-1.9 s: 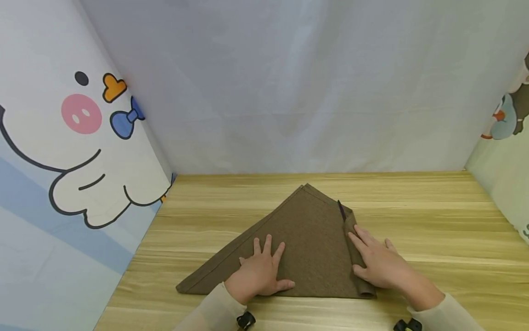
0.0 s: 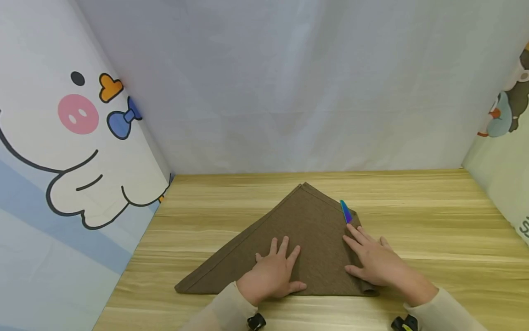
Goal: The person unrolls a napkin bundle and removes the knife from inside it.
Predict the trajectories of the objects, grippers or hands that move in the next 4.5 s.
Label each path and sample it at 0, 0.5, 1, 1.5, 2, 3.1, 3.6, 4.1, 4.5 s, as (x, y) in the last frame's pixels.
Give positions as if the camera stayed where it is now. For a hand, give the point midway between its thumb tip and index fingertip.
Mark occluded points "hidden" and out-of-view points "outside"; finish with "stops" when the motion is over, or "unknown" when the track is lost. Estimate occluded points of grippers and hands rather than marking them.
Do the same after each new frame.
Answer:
brown cloth napkin: (292, 247) (293, 247) (292, 247) (292, 248) (292, 248) (293, 246) (293, 246) (287, 257) (286, 255)
iridescent table knife: (348, 219) (351, 221) (353, 224) (354, 227) (354, 228) (354, 225) (355, 226) (357, 242) (361, 241)
right hand: (335, 246) (340, 245) (345, 244) (348, 243) (351, 243) (341, 243) (343, 242) (345, 256) (350, 253)

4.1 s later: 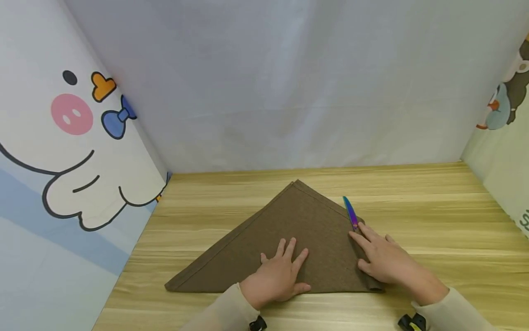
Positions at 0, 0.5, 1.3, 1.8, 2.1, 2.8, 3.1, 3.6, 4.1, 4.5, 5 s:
iridescent table knife: (355, 225) (359, 224) (358, 225) (358, 228) (358, 227) (361, 228) (365, 228) (368, 228) (374, 229) (376, 230) (378, 231)
right hand: (344, 239) (349, 236) (354, 233) (351, 237) (347, 241) (348, 243) (352, 242) (358, 241) (363, 242) stops

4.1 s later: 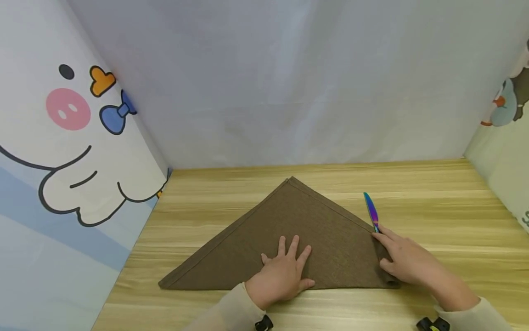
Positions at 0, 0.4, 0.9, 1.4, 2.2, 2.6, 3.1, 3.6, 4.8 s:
iridescent table knife: (376, 227) (378, 229) (380, 229) (381, 229) (380, 230) (380, 230) (382, 230) (382, 230) (394, 229)
right hand: (365, 240) (367, 241) (369, 241) (365, 243) (372, 248) (375, 255) (382, 255) (371, 255) (389, 251)

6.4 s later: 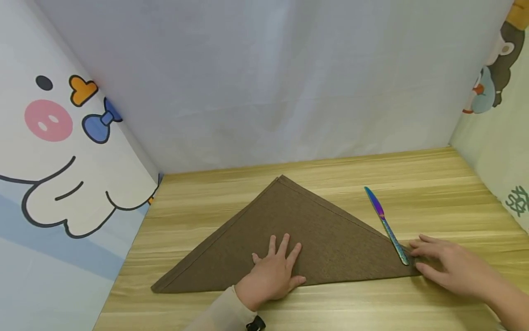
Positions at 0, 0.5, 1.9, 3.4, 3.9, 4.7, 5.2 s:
iridescent table knife: (385, 222) (385, 222) (386, 224) (386, 222) (382, 224) (382, 222) (395, 211)
right hand: (398, 254) (411, 256) (382, 231) (378, 227) (380, 228) (384, 226) (392, 219)

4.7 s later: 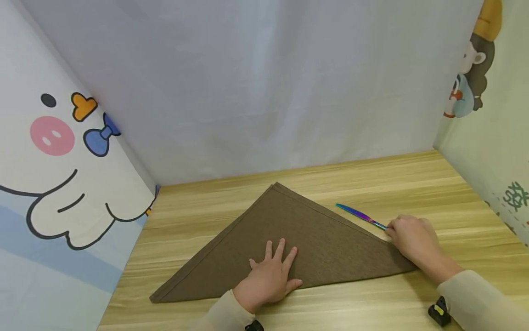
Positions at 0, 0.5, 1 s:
iridescent table knife: (374, 223) (386, 213) hidden

